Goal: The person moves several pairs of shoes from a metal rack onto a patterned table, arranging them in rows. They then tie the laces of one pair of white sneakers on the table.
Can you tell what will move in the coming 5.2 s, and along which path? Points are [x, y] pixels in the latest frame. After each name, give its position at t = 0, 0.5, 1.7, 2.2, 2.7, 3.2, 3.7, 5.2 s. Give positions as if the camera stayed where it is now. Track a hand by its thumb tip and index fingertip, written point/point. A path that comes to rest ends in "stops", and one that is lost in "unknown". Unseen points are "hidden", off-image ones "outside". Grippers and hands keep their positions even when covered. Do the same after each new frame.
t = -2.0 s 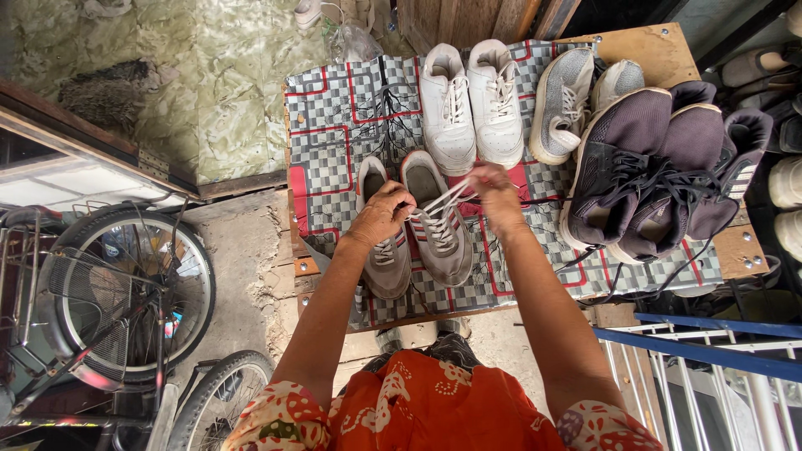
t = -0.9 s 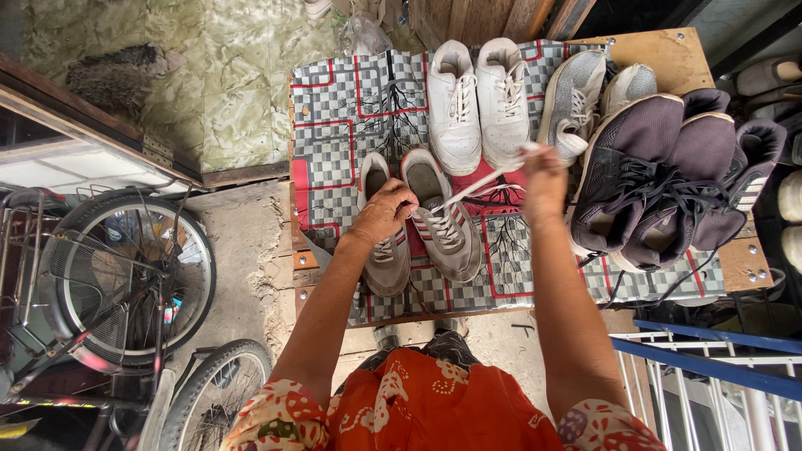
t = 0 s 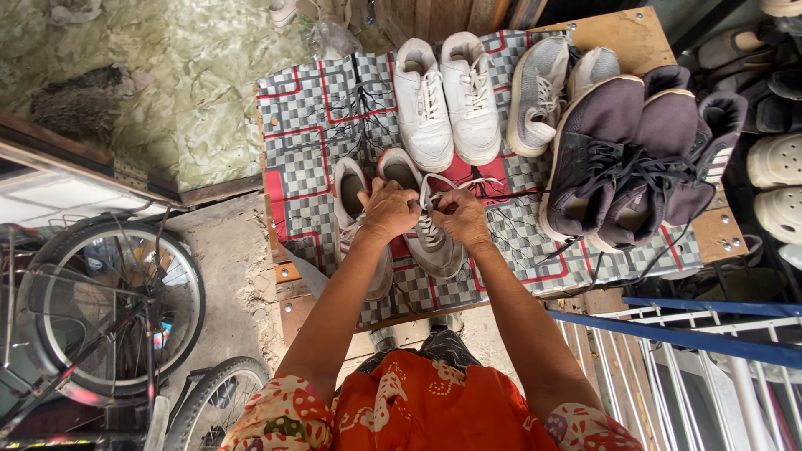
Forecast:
left hand: [415, 207]/[416, 202] [421, 205]/[418, 204] [421, 207]/[408, 185] [418, 191]/[420, 192] [398, 194]/[391, 179] [412, 221]/[410, 195] [412, 221]/[407, 197] [412, 216]/[409, 189]
right hand: [431, 217]/[440, 209] [436, 214]/[442, 209] [434, 214]/[439, 209] [435, 214]/[441, 210] [429, 214]/[431, 200] [426, 221]/[427, 214] [423, 225]/[428, 213] [448, 206]/[454, 193]

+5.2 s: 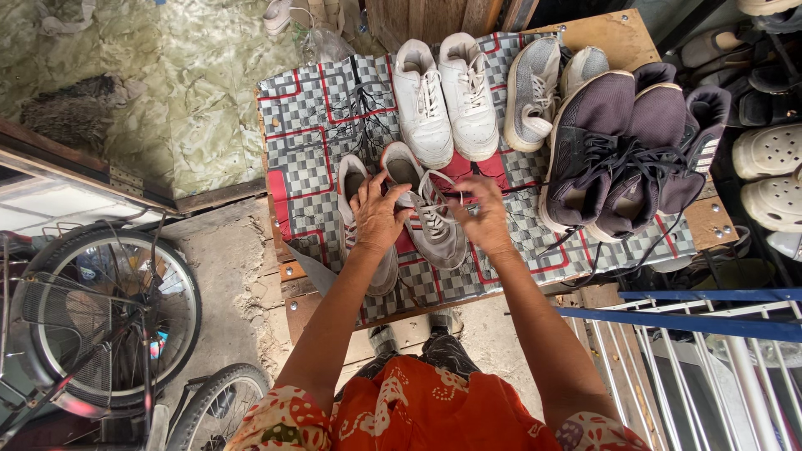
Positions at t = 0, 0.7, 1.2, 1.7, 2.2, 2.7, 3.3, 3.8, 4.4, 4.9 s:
white shoelace: [436, 203] [458, 200] [434, 203] [433, 195] [437, 206] [436, 206] [438, 209] [434, 217] [466, 207] [438, 218]
left hand: [414, 216]/[410, 189] [411, 216]/[407, 184] [410, 210]/[401, 200] [419, 202]/[407, 200] [417, 203]/[407, 200] [416, 200]/[407, 200] [419, 199]/[409, 199] [414, 199]/[405, 198] [413, 197]/[406, 197] [415, 211]/[412, 200]
right hand: [450, 205]/[456, 192] [509, 173]/[511, 176] [438, 203]/[437, 197] [427, 213]/[428, 207] [441, 216]/[441, 215] [440, 202]/[441, 197] [443, 192]/[444, 190] [427, 204]/[431, 192] [516, 168]/[526, 166] [441, 218]/[442, 213]

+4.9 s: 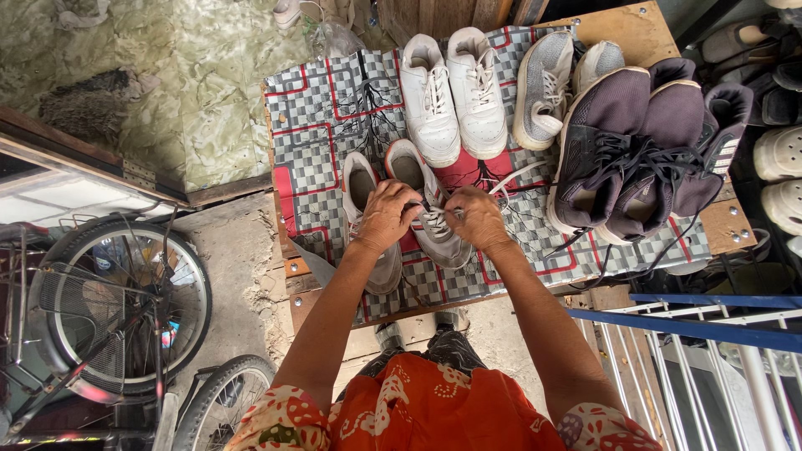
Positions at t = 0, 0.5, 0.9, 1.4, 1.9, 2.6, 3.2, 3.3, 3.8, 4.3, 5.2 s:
white shoelace: [444, 217] [457, 198] [448, 207] [440, 211] [442, 210] [439, 206] [450, 202] [444, 204] [462, 201] [441, 206] [455, 208]
left hand: [421, 210]/[418, 199] [431, 227]/[428, 216] [429, 216]/[425, 211] [421, 222]/[421, 211] [427, 212]/[421, 205] [420, 212]/[420, 189] [420, 211]/[423, 185] [420, 209]/[424, 185] [421, 208]/[419, 186] [424, 206]/[423, 186] [431, 205]/[414, 193]
right hand: [447, 217]/[448, 213] [492, 159]/[504, 145] [442, 226]/[448, 193] [439, 223]/[446, 196] [444, 222]/[453, 197] [435, 221]/[434, 211] [468, 207]/[471, 197] [444, 214]/[448, 205] [500, 188]/[505, 189] [442, 215]/[444, 199] [472, 208]/[481, 194]

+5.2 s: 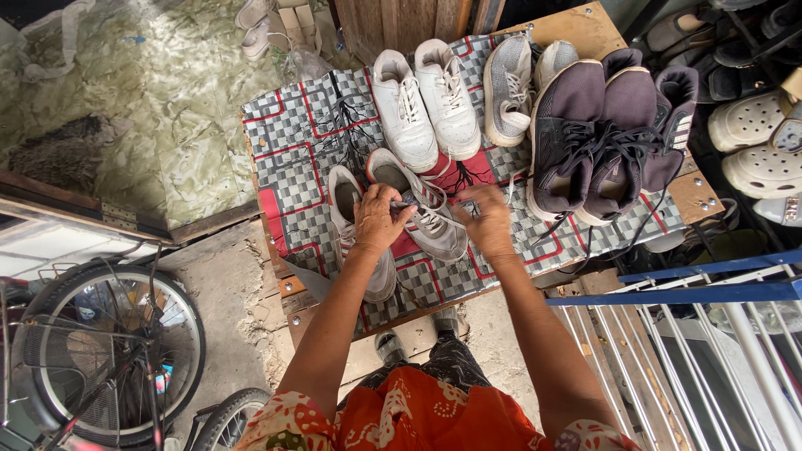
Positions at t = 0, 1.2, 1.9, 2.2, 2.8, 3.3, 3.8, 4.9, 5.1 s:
white shoelace: [439, 210] [428, 198] [426, 206] [432, 197] stops
left hand: [416, 210]/[398, 200] [420, 214]/[414, 207] [410, 213]/[407, 204] [423, 227]/[416, 214] [420, 212]/[413, 206] [428, 229]/[420, 223] [426, 216]/[422, 216] [425, 210]/[426, 210] [414, 207]/[418, 212]
right hand: [455, 208]/[463, 195] [443, 191]/[444, 183] [430, 205]/[430, 202] [445, 186]/[442, 183] [438, 207]/[445, 199] [450, 198]/[456, 177] [441, 220]/[450, 200] [447, 213]/[460, 206] [448, 211]/[461, 205]

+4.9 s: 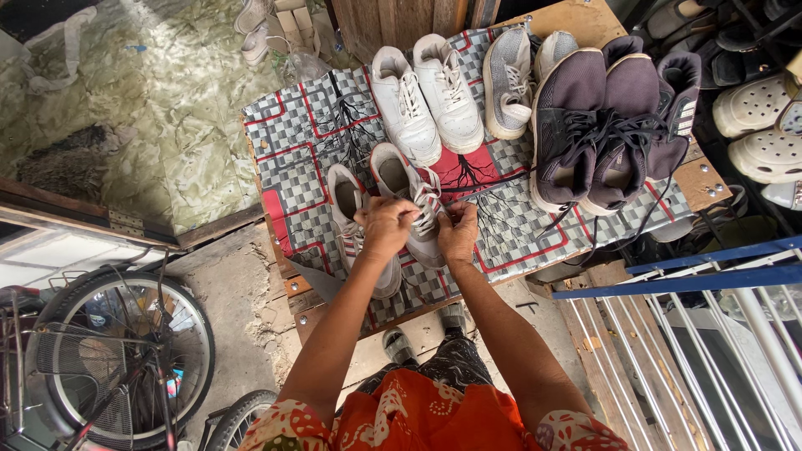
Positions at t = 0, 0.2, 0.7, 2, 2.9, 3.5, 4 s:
white shoelace: [426, 207] [426, 205] [423, 207] [411, 215] [421, 218] stops
left hand: [417, 212]/[418, 212] [405, 209]/[410, 215] [399, 212]/[401, 217] [379, 189]/[379, 191] [406, 224]/[403, 200] stops
right hand: [441, 214]/[454, 207] [442, 212]/[455, 206] [441, 213]/[452, 208] [432, 213]/[437, 206] [453, 215]/[454, 213] [440, 214]/[442, 212] [427, 217]/[431, 216]

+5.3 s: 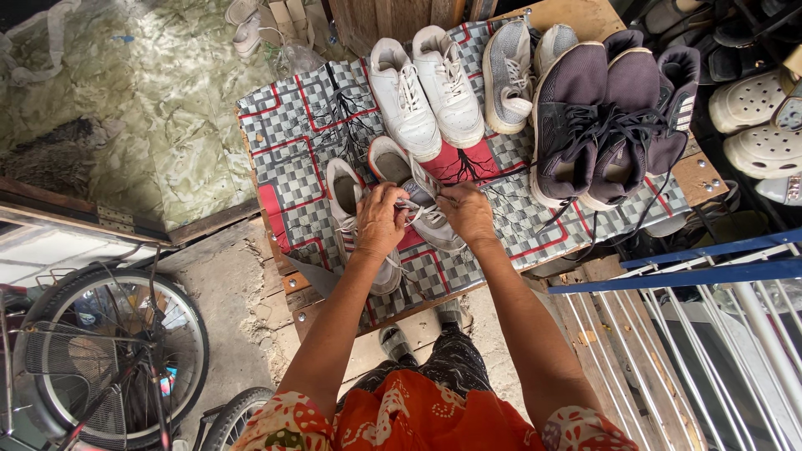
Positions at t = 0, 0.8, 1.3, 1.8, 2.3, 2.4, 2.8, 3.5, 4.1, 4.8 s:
white shoelace: [426, 208] [430, 210] [467, 194] [437, 210] [423, 217] [426, 215] [412, 213] [407, 217] [409, 216] [429, 210]
left hand: [407, 211]/[404, 194] [412, 206]/[400, 193] [413, 206]/[402, 194] [414, 209]/[413, 205] [407, 201]/[406, 195] [408, 206]/[405, 195] [398, 197]/[405, 190] [403, 200]/[398, 194] stops
right hand: [438, 200]/[443, 192] [437, 201]/[442, 183] [522, 155]/[525, 149] [437, 217]/[438, 202] [425, 218]/[424, 213] [431, 208]/[431, 205] [422, 221]/[424, 214] [422, 225]/[423, 220] [417, 229]/[421, 213] [451, 203]/[460, 189]

